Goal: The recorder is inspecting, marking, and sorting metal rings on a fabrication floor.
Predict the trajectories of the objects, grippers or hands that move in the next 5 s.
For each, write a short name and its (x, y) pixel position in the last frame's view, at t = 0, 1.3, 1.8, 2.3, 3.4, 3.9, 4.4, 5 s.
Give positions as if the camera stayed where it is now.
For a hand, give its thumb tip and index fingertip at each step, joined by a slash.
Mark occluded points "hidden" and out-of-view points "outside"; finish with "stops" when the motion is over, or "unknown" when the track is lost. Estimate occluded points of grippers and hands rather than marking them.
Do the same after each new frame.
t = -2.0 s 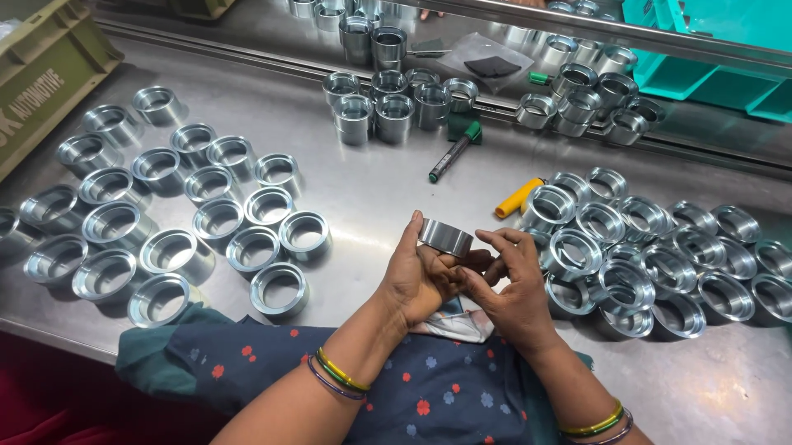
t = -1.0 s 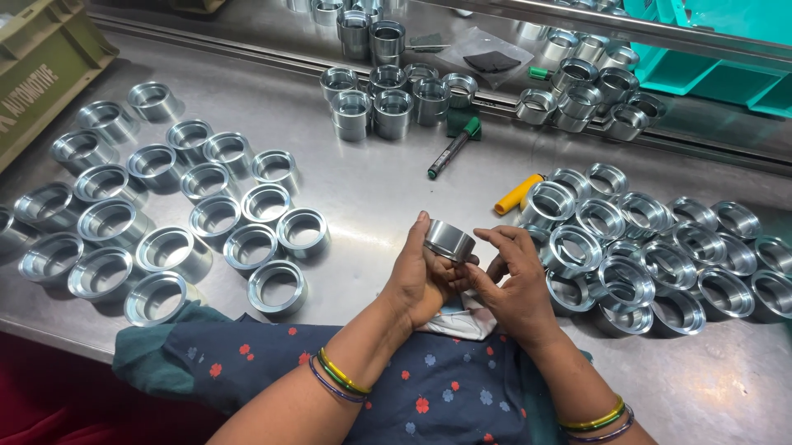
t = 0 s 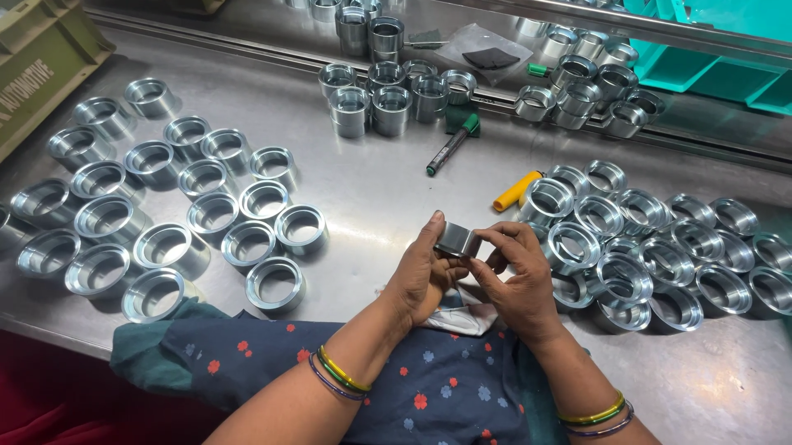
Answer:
shiny metal ring: (458, 241) (434, 244) (480, 281) stops
black permanent marker: (452, 146) (466, 138) (538, 216) (584, 245) (572, 266) (579, 268) (612, 300) (605, 318)
green marker cap: (470, 122) (434, 179) (480, 249) (479, 249) (476, 250) (476, 251) (488, 259) (489, 260)
left hand: (430, 214)/(462, 237) (422, 228)/(409, 189) (481, 280)/(490, 250) (479, 280)/(480, 238) (489, 286)/(478, 244) (488, 290)/(479, 244) (484, 273)/(490, 236) (483, 271)/(490, 236)
right hand: (468, 264)/(476, 233) (478, 114)/(480, 105) (523, 220)/(513, 229) (587, 249)/(574, 241) (510, 275)/(520, 256) (512, 272)/(521, 253) (528, 288)/(544, 270) (510, 303)/(527, 279)

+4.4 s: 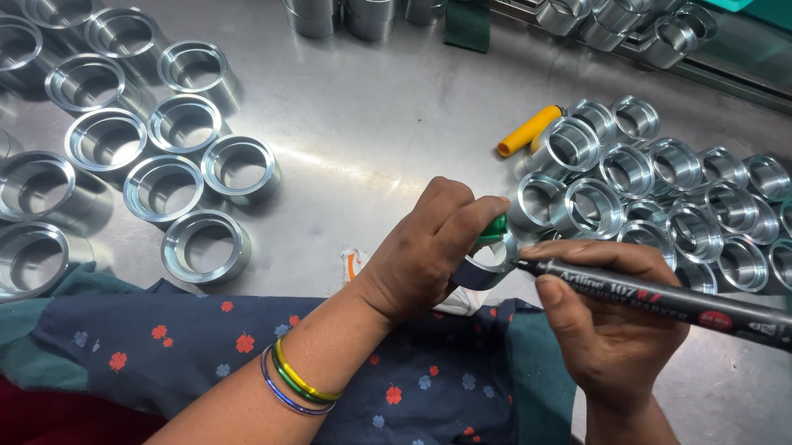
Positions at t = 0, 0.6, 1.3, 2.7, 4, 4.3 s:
shiny metal ring: (485, 262) (479, 265) (484, 267) (468, 251) (475, 260) (475, 262)
black permanent marker: (662, 300) (648, 324) (646, 313) (602, 258) (634, 295) (628, 290)
green marker cap: (494, 227) (494, 230) (496, 239) (470, 205) (490, 219) (487, 222)
left hand: (486, 246)/(504, 202) (485, 243)/(506, 202) (485, 242)/(507, 208) (455, 247)/(469, 196) (470, 235)/(496, 198) (472, 236)/(499, 201)
right hand: (548, 275)/(575, 254) (521, 294)/(550, 266) (527, 297)/(553, 272) (513, 253)/(527, 235) (528, 280)/(549, 256) (521, 287)/(543, 260)

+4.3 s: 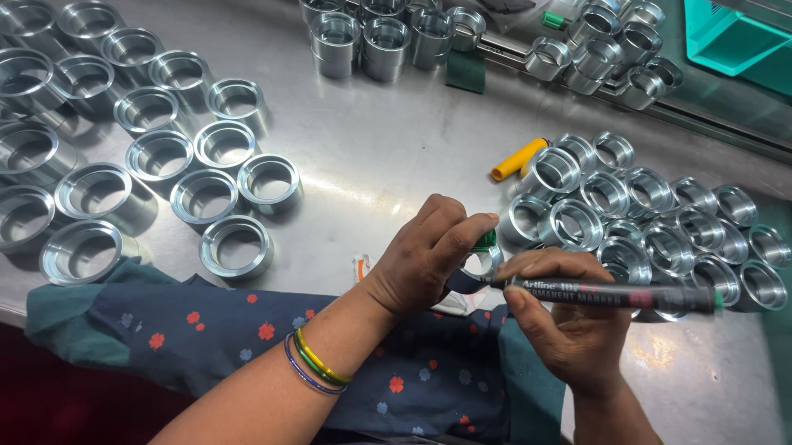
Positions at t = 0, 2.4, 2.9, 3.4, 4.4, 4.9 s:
shiny metal ring: (474, 268) (418, 192) (711, 313) hidden hidden hidden
shiny metal ring: (270, 184) (270, 184) (270, 184) (331, 188) (449, 196) (462, 215)
black permanent marker: (606, 294) (419, 96) stops
green marker cap: (485, 239) (378, 98) stops
left hand: (471, 247)/(494, 215) (286, 132)/(268, 108) (471, 229)/(457, 187) (335, 188)/(313, 161) (429, 229)/(456, 187) (447, 251)/(478, 208)
right hand: (514, 290)/(532, 266) (433, 222)/(430, 196) (712, 332)/(747, 317) (617, 298)/(635, 238) (489, 209)/(454, 196) (490, 206)/(459, 202)

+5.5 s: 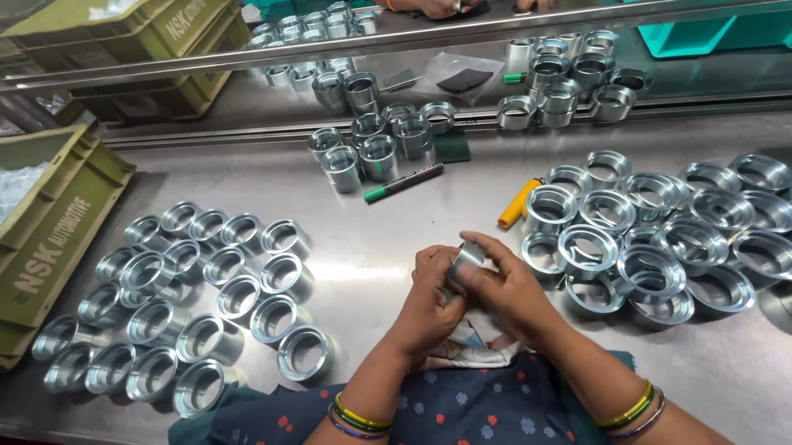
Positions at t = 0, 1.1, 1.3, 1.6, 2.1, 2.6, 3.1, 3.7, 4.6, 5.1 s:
shiny metal ring: (464, 266) (446, 260) (443, 258) (449, 269) (436, 277) (460, 271) (471, 271) stops
shiny metal ring: (283, 276) (283, 276) (283, 276) (283, 276) (283, 276) (283, 276) (353, 259) (369, 271) (443, 264) (459, 275)
yellow-handled tool: (519, 203) (519, 203) (519, 203) (519, 203) (519, 203) (519, 203) (519, 203) (496, 186) (510, 196) (510, 196)
left hand: (458, 301)/(463, 253) (439, 274)/(434, 259) (429, 259)/(429, 259) (418, 241)/(442, 261) (382, 241)/(449, 242) (399, 246)/(382, 232) (395, 259)/(363, 239) (411, 272)/(399, 269) (452, 292)/(451, 258) (462, 306)/(470, 261)
right hand: (473, 261)/(456, 248) (480, 268)/(461, 265) (473, 268)/(457, 263) (451, 258)/(453, 263) (441, 297)/(431, 270) (463, 302)/(467, 288) (454, 242)/(483, 229) (440, 219)/(479, 215) (446, 283)/(461, 231) (469, 256)/(464, 243)

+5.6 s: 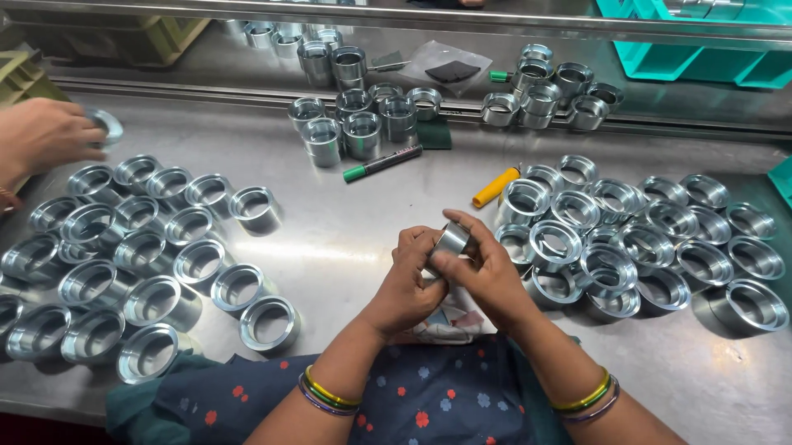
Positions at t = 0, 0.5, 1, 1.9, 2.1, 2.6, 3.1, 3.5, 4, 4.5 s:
shiny metal ring: (450, 242) (442, 250) (446, 240) (424, 246) (423, 247) (414, 260) (406, 278) (387, 268) (346, 255) (345, 261)
left hand: (442, 283)/(454, 241) (441, 283)/(448, 236) (443, 282)/(447, 232) (385, 220)/(412, 241) (388, 217)/(411, 241) (402, 220)/(416, 242) (409, 225)/(421, 248) (388, 213)/(403, 241) (340, 209)/(349, 239) (333, 204)/(348, 237)
right hand: (456, 240)/(442, 224) (452, 245)/(438, 231) (447, 255)/(443, 215) (464, 233)/(448, 239) (466, 228)/(445, 241) (446, 242)/(440, 254) (429, 250)/(434, 267) (442, 239)/(436, 254) (471, 216)/(465, 220) (392, 173)/(389, 164)

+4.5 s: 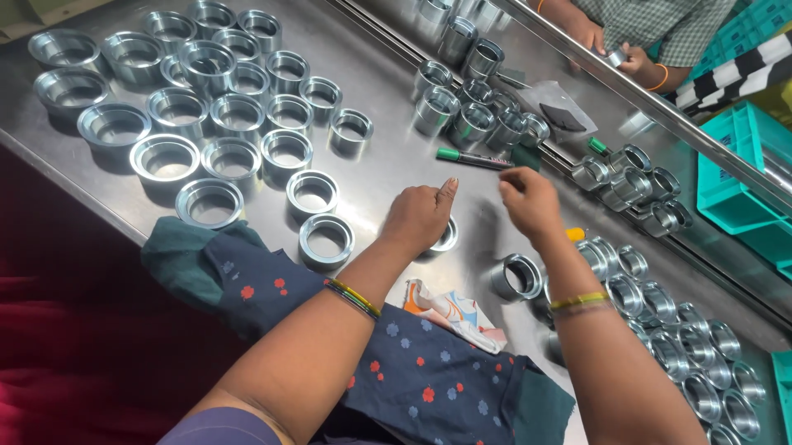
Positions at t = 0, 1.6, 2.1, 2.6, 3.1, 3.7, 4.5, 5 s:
shiny metal ring: (437, 235) (434, 242) (451, 244) (456, 246) (459, 244) (460, 245) (464, 257) (465, 242)
black permanent marker: (478, 161) hidden (539, 269) (511, 295) (497, 303) (500, 294) (498, 288) (492, 297)
green marker cap: (447, 155) (437, 182) (442, 202) (446, 221) (446, 220) (451, 223) (458, 234) (448, 226)
left hand: (456, 182)/(440, 216) (447, 195)/(433, 177) (454, 234)/(453, 219) (454, 233)/(448, 222) (455, 233)/(449, 218) (460, 236)/(456, 226) (468, 248)/(468, 235) (463, 232)/(460, 222)
right hand: (502, 185)/(502, 175) outside (507, 263)/(526, 239) (489, 283)/(506, 267) (485, 291)/(488, 275) (489, 283)/(492, 268) (487, 290)/(492, 263) (487, 293)/(491, 262)

